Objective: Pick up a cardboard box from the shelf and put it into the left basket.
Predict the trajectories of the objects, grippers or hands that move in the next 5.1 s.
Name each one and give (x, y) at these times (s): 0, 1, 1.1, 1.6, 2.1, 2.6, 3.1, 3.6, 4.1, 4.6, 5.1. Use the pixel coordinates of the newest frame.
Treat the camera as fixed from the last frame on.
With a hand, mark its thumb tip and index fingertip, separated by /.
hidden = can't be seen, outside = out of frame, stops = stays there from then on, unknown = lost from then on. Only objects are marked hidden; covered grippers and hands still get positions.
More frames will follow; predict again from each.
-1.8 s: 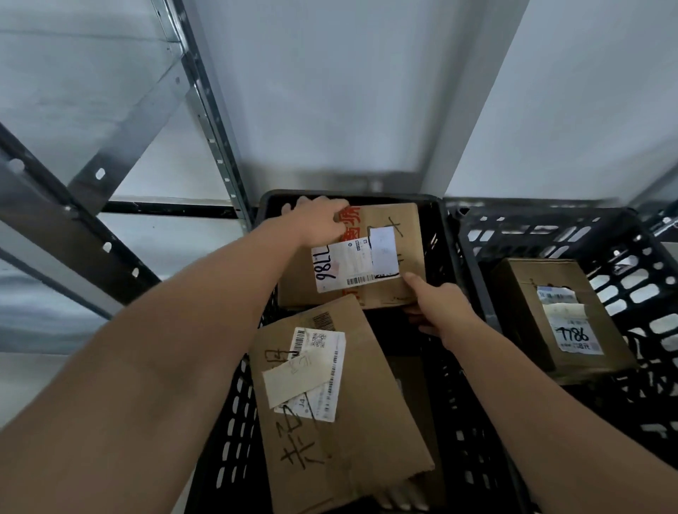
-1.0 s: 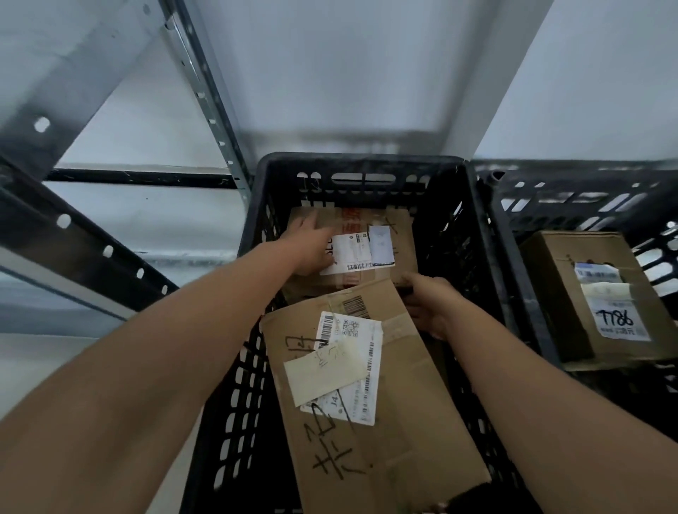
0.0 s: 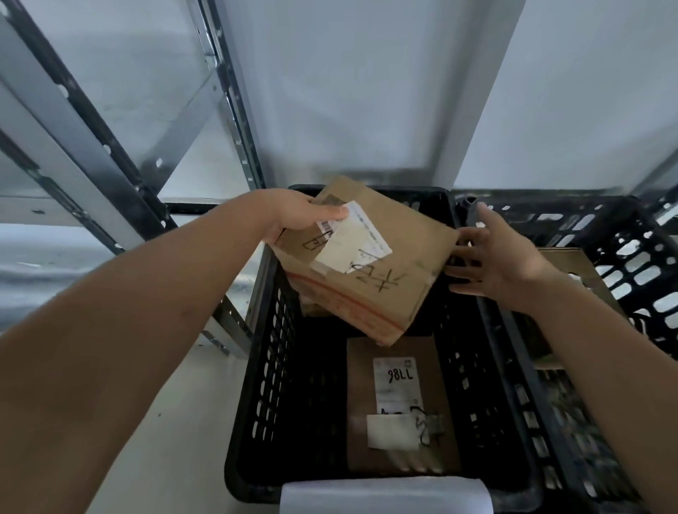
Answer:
cardboard box with red stripe: (362, 258) (353, 227) stops
small flat brown box with 7786 label and tape: (400, 405) (397, 403) (398, 404) (359, 370) (347, 351) (345, 347) stops
left hand: (350, 214)/(339, 227) (370, 273)/(355, 285) (375, 318)/(359, 325) (369, 340)/(337, 315) (352, 343)/(362, 322) (332, 351)/(328, 315) (326, 249)/(318, 211) (327, 232)/(304, 197) (304, 224)/(297, 204) (361, 129)/(338, 85) unknown
right hand: (471, 207)/(447, 238) (401, 333)/(425, 330) (402, 346)/(429, 337) (388, 348)/(413, 349) (390, 369)/(393, 388) (386, 363)/(396, 370) (373, 250)/(375, 208) (370, 231)/(383, 201) (382, 224)/(395, 201) (409, 145)/(420, 117) unknown

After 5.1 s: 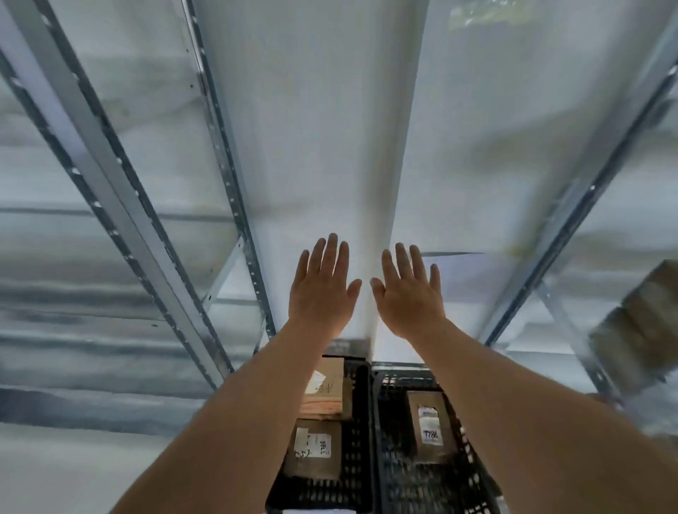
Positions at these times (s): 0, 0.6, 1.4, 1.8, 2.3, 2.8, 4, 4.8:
left hand: (358, 275)/(340, 236) outside outside outside outside outside outside outside
right hand: (376, 276)/(388, 246) outside outside outside outside outside outside outside

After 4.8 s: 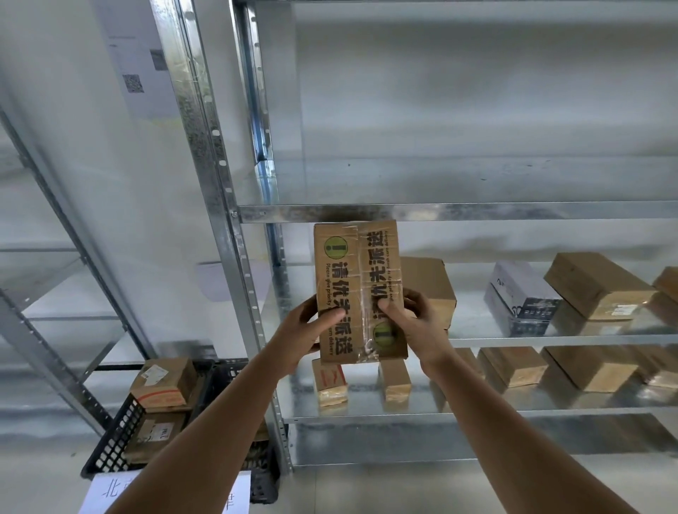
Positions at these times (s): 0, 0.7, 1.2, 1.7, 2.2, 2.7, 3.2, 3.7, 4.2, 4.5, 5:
cardboard box with green corn print: (360, 291) (369, 277) (359, 287) (340, 335) (285, 394) (162, 408) (123, 391) (108, 395) (140, 418) (147, 416) (152, 419)
left hand: (342, 311)/(341, 298) (319, 289)/(329, 282) (315, 291)/(324, 284) (292, 340)/(306, 332) (234, 403)/(249, 394) (109, 418)/(120, 414) (88, 389)/(92, 397) (87, 397)/(88, 410) (131, 427)/(134, 430) (135, 428)/(137, 430) (136, 422)/(136, 407)
right hand: (384, 299)/(389, 293) (395, 290)/(409, 285) (384, 300)/(386, 283) (360, 350)/(367, 332) (302, 407)/(309, 389) (164, 418)/(176, 407) (122, 386)/(133, 378) (111, 376)/(129, 370) (143, 401)/(151, 389) (152, 415)/(162, 394) (150, 426)/(165, 409)

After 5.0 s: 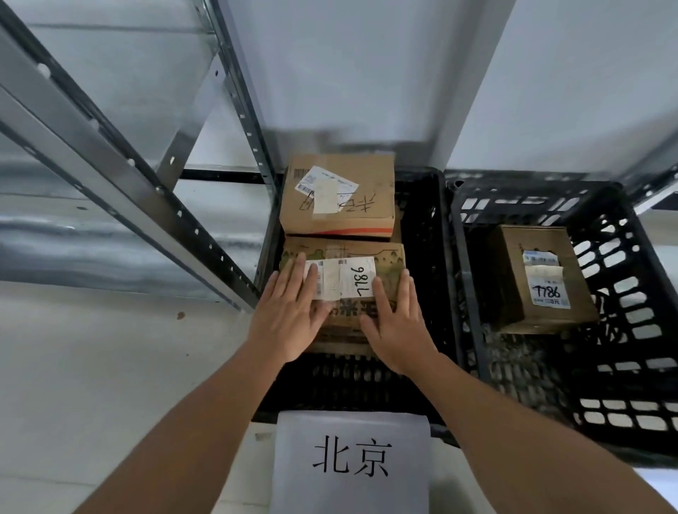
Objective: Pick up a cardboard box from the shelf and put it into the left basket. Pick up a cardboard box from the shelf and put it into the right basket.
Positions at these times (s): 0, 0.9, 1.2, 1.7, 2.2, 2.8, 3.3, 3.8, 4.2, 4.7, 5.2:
left hand: (328, 299)/(310, 261) (335, 297)/(317, 259) (337, 296)/(319, 256) (334, 301)/(317, 261) (336, 297)/(319, 257) (351, 233)/(318, 178) unknown
right hand: (361, 310)/(378, 273) (398, 282)/(406, 256) (391, 280)/(399, 254) (380, 292)/(396, 259) (378, 290)/(395, 257) (418, 239)/(435, 198) unknown

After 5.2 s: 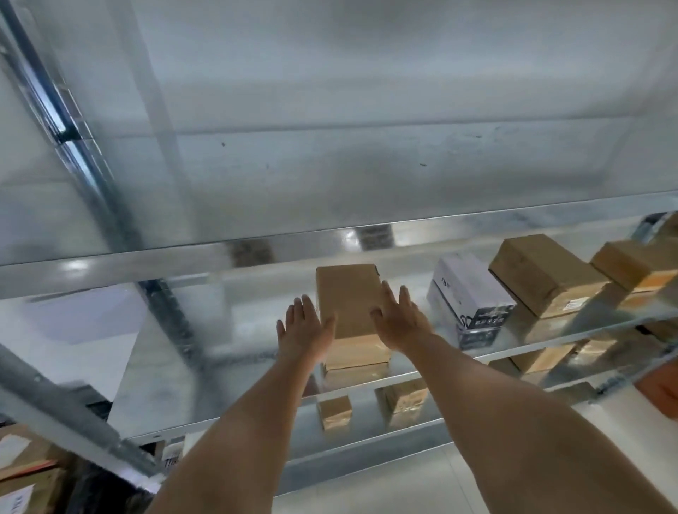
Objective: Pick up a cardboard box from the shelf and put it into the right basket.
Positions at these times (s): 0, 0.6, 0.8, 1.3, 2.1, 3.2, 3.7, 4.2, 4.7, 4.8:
plain brown box with white barcode label: (352, 314) (362, 318) (373, 323) (414, 334) (458, 353) (568, 346) (585, 324) (608, 326) (569, 347) (554, 357)
left hand: (332, 310)/(304, 293) (342, 341)/(346, 334) (360, 362)/(335, 336) (405, 402)/(381, 362) (437, 455)/(407, 395) (561, 441)/(519, 352) (484, 409)/(439, 336) (573, 409)/(511, 321) (523, 418)/(488, 344) (515, 429)/(466, 354)
right hand: (373, 304)/(384, 280) (389, 322)/(394, 327) (406, 337)/(411, 330) (456, 356)/(459, 337) (519, 387)/(514, 359) (664, 395)/(634, 339) outside/(637, 327) (666, 360)/(668, 280) (624, 382)/(625, 304) (611, 391)/(611, 310)

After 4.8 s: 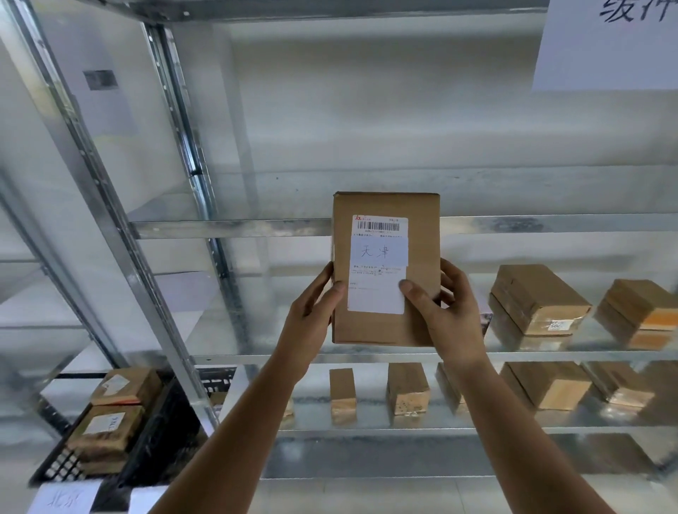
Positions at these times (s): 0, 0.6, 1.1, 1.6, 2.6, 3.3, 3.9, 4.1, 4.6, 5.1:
plain brown box with white barcode label: (386, 268) (312, 344) (144, 408) (82, 377) (174, 433) (194, 460) (191, 465) stops
left hand: (345, 283)/(340, 259) (272, 365)/(279, 346) (106, 427)/(122, 409) (49, 387)/(65, 380) (164, 429)/(167, 434) (188, 459)/(193, 457) (192, 480)/(199, 446) (191, 486)/(202, 452) (189, 457)/(193, 427) (119, 353)/(111, 326)
right hand: (406, 282)/(435, 257) (331, 350)/(352, 323) (162, 414)/(196, 390) (92, 380)/(127, 368) (182, 432)/(202, 428) (202, 464)/(218, 449) (202, 481)/(208, 452) (203, 483)/(208, 454) (191, 458)/(201, 431) (126, 355)/(137, 332)

